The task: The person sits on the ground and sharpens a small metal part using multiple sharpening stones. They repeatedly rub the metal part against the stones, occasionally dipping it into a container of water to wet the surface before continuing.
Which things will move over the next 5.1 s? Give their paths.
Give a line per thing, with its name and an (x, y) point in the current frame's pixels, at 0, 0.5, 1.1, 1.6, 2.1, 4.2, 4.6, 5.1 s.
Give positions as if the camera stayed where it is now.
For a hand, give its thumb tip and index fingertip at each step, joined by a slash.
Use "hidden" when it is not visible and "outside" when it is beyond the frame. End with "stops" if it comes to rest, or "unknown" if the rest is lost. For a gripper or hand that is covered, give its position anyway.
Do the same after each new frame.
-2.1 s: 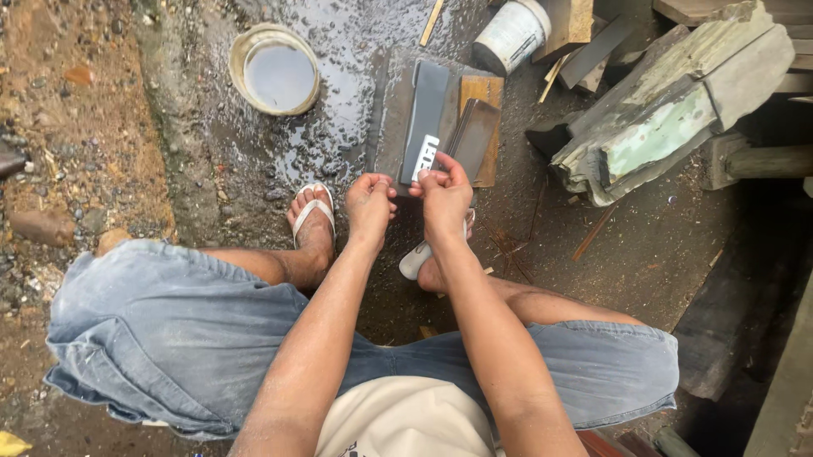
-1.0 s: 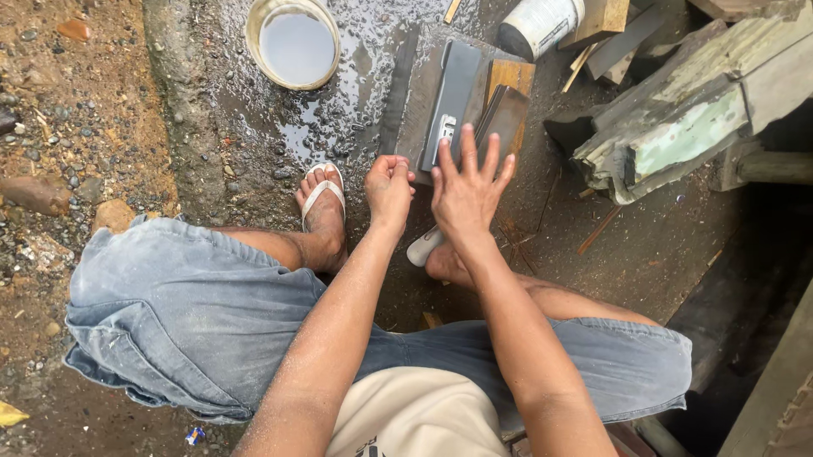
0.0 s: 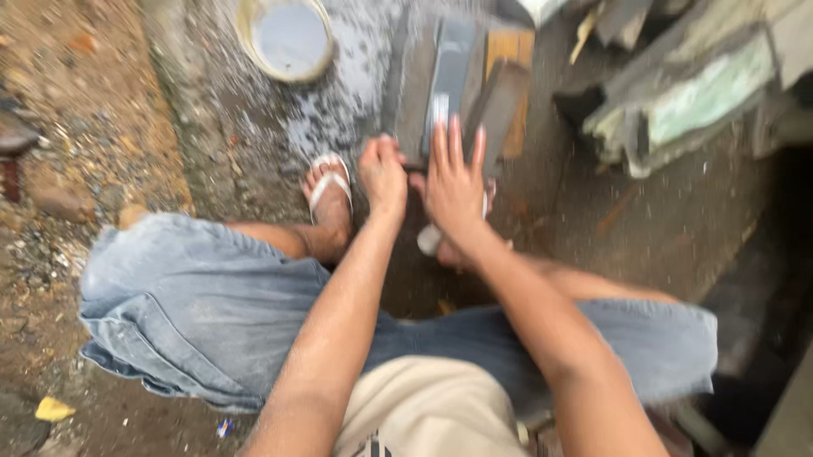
slotted silver planer blade: (440, 113) (446, 100) (466, 132) (489, 167) (490, 170) (421, 110) (439, 105) (455, 96)
dark brown-gray sharpening stone: (499, 104) (499, 104) (499, 104) (499, 104) (499, 104) outside outside outside
left hand: (384, 135)/(396, 145) (378, 127)/(395, 138) (374, 119)/(394, 128) (479, 171)/(474, 170) (473, 169)/(468, 171) (387, 105)/(399, 112) (403, 93)/(416, 103) (416, 81)/(432, 94)
right hand: (416, 176)/(441, 124) (411, 177)/(440, 129) (451, 150)/(451, 135) (523, 167)/(512, 163) (539, 161)/(513, 165) outside (533, 60)/(523, 44) (477, 116)/(467, 111)

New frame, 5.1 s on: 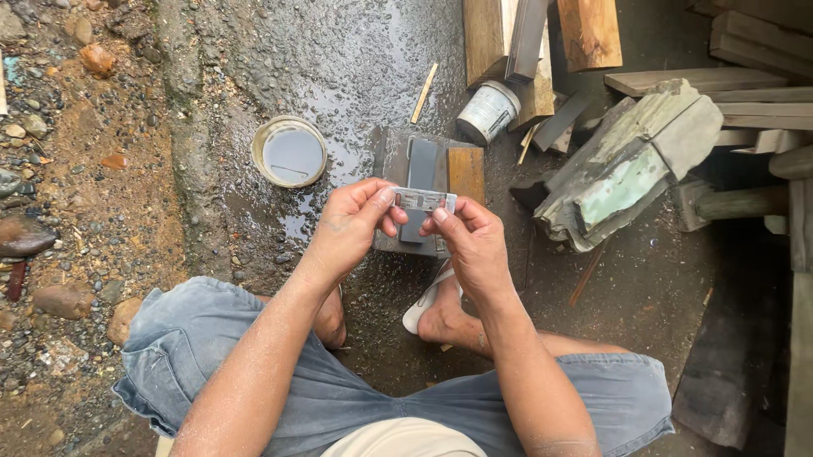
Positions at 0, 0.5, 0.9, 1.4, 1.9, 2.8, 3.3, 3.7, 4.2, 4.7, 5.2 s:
slotted silver planer blade: (422, 201) (445, 213) (450, 244) (444, 245) (443, 244) (436, 240) (428, 240) (434, 238) (587, 275) (598, 224) (596, 226)
left hand: (392, 191)/(405, 199) (417, 222)/(431, 205) (430, 248)/(447, 213) (435, 244)/(440, 222) (427, 255)/(440, 223) (413, 249)/(430, 222) (407, 243)/(424, 220) (416, 236)/(431, 219) (546, 292)/(546, 271) (598, 208)/(618, 196) (591, 215)/(606, 213)
right hand: (440, 214)/(432, 211) (460, 229)/(452, 217) (473, 248)/(470, 234) (466, 247)/(460, 236) (466, 245)/(460, 235) (455, 241)/(453, 227) (449, 246)/(448, 231) (457, 244)/(453, 231) (593, 280)/(584, 272) (592, 232)/(593, 231) (586, 237)/(604, 230)

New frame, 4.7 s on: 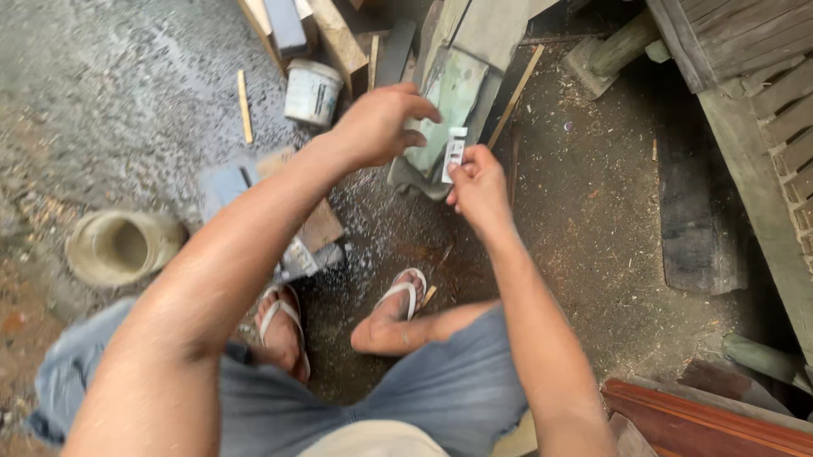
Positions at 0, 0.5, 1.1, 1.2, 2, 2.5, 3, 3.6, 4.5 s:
slotted silver planer blade: (453, 155) (454, 156) (462, 135) (459, 156) (461, 174) (466, 142) (451, 162) (447, 179) (454, 163)
left hand: (422, 146)/(435, 124) (448, 147)/(460, 138) (472, 126)/(477, 127) (468, 142)/(469, 145) (484, 148)/(489, 139) (478, 131)/(478, 127) (461, 141)/(469, 147) stops
right hand: (451, 166)/(454, 163) (445, 175)/(463, 157) (454, 165)/(464, 135) (454, 174)/(467, 145) (463, 148)/(477, 122) (459, 163)/(471, 135) (446, 169)/(463, 137) (451, 174)/(464, 141) (453, 168)/(469, 139)

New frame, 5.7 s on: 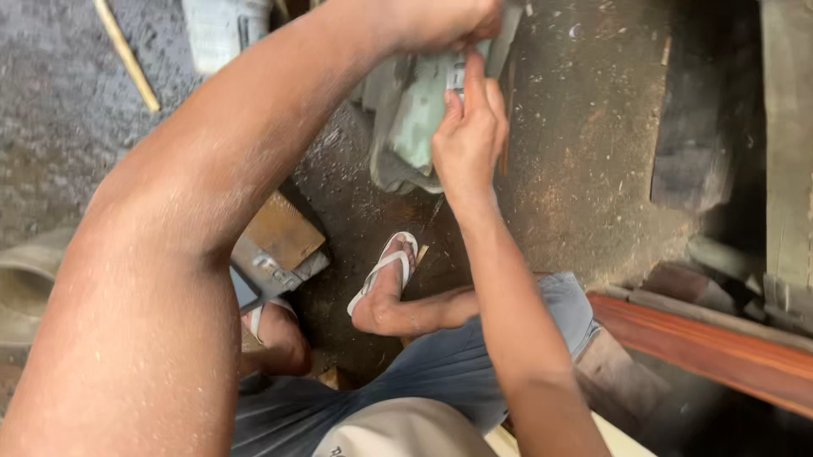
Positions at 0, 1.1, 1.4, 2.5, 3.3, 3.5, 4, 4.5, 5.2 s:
slotted silver planer blade: (457, 72) (449, 139) (453, 113) (447, 152) (458, 89) (446, 137) (465, 185) (335, 333) (254, 270)
left hand: (466, 53)/(450, 67) (452, 98)/(452, 101) (454, 91)/(455, 89) (460, 107)/(464, 105) (464, 110)/(461, 114) (464, 70)/(466, 71) (367, 111)/(379, 98) (303, 348)/(301, 327) outside/(22, 259)
right hand: (450, 131)/(463, 90) (450, 150)/(469, 108) (450, 131)/(467, 89) (452, 155)/(467, 112) (448, 143)/(465, 107) (451, 144)/(467, 99) (480, 212)/(455, 166) (364, 339)/(342, 337) (257, 244)/(254, 247)

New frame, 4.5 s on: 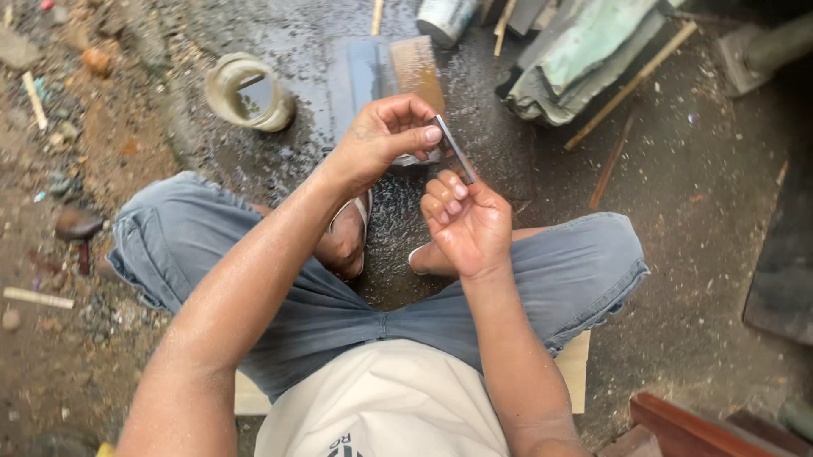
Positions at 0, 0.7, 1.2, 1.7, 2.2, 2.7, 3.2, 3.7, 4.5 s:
slotted silver planer blade: (456, 149) (324, 33) (345, 55) (318, 30) outside outside outside (312, 2) (325, 1)
left hand: (435, 137)/(438, 130) (259, 63)/(261, 80) (277, 88)/(287, 96) (336, 67)/(348, 67) (349, 68)/(348, 56) (344, 67)/(341, 51) (353, 74)/(352, 62) (361, 66)/(356, 75) (363, 63)/(361, 69)
right hand: (469, 174)/(456, 161) (429, 86)/(423, 91) (420, 102)/(406, 109) (391, 70)/(385, 69) (403, 47)/(394, 36) (403, 71)/(395, 58) (406, 92)/(399, 77) (379, 104)/(379, 97) (382, 101)/(378, 99)

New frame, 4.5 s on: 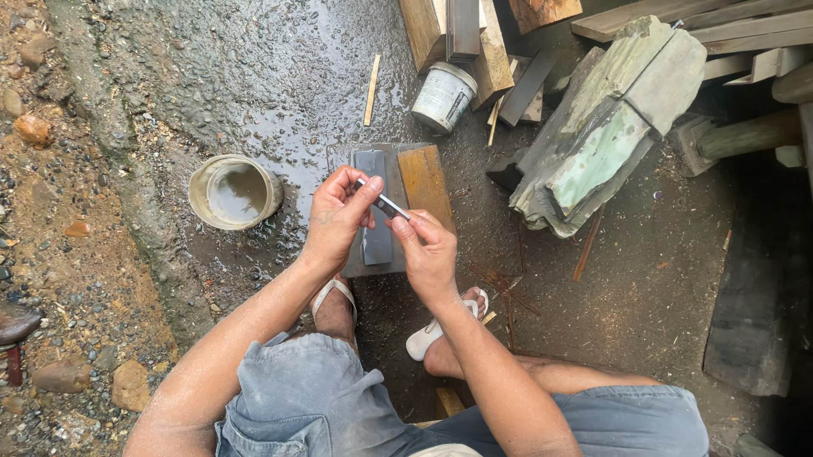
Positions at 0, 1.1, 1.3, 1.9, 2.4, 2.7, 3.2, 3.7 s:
slotted silver planer blade: (385, 203) (467, 23) outside stops
slotted dull metal planer blade: (408, 250) (408, 250) (408, 250) (408, 250) (408, 250) (408, 250) (410, 265) (462, 409)
left hand: (378, 183)/(372, 185) (341, 192)/(334, 179) (333, 193)/(326, 180) (308, 184)/(312, 201) (318, 210)/(313, 228) (290, 224)/(287, 244) (243, 201)/(237, 222) (435, 314)/(438, 266)
right hand: (397, 221)/(390, 214) (467, 77)/(470, 44) (475, 51)/(468, 20) (455, 180)/(464, 164) (422, 259)/(426, 279) (418, 252)/(413, 267) (421, 242)/(418, 246) (462, 286)/(462, 286)

